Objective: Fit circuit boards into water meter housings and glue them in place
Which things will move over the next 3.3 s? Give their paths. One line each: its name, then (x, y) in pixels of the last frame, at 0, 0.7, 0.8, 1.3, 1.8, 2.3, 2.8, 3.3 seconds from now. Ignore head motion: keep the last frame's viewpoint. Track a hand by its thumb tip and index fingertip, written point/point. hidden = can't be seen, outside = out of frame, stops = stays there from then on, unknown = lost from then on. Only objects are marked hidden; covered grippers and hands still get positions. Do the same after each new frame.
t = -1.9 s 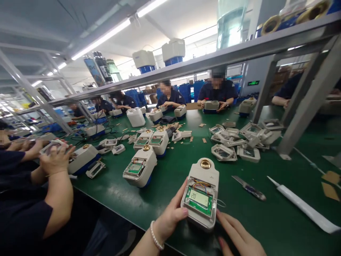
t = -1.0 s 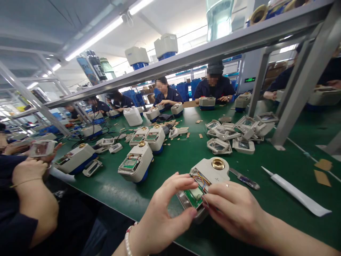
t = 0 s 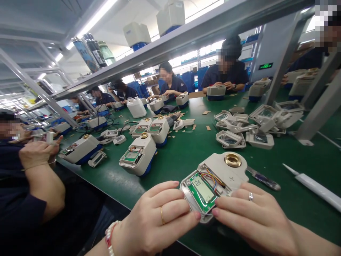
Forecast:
left hand: (191, 219)/(202, 217) (194, 213)/(200, 212) (195, 214)/(201, 212) (195, 215)/(198, 216) (196, 218)/(203, 216) (185, 207)/(197, 204) (188, 206)/(193, 204) (199, 213)/(188, 208)
right hand: (229, 220)/(213, 213) (223, 218)/(213, 216) (222, 217)/(213, 216) (224, 224)/(208, 216) (223, 217)/(211, 212) (224, 213)/(211, 208) stops

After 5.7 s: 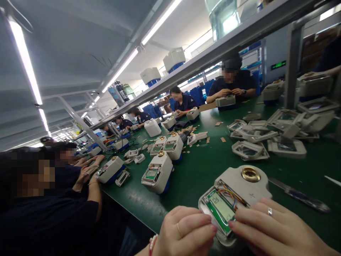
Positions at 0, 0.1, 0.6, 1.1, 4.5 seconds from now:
water meter with green circuit board: (233, 201) (234, 202) (235, 202) (235, 203) (234, 210)
left hand: (211, 239)/(215, 230) (210, 238)/(216, 233) (221, 249)/(225, 236) (219, 242)/(228, 240) outside/(199, 202)

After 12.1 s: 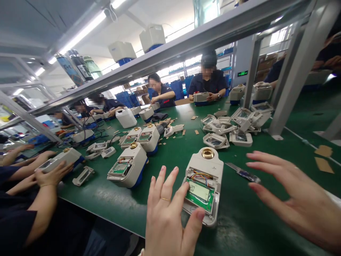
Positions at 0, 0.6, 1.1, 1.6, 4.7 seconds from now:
left hand: (199, 208)/(190, 182) (205, 218)/(198, 196) (200, 217)/(207, 205) (210, 209)/(214, 191) (135, 176)/(119, 173)

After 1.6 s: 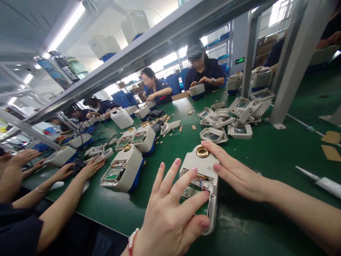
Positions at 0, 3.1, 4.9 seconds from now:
water meter with green circuit board: (198, 188) hidden (140, 180)
water meter with green circuit board: (123, 169) (121, 169) (93, 210)
left hand: (205, 217)/(209, 195) (131, 180)/(114, 178) (108, 202)/(111, 158)

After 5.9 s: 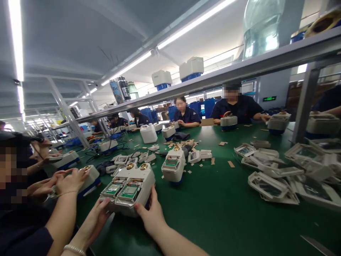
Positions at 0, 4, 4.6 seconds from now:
water meter with green circuit board: (135, 191) (146, 200) (146, 200)
water meter with green circuit board: (117, 186) (123, 193) (123, 193)
left hand: (112, 195)/(114, 186) outside/(221, 242) outside/(205, 246)

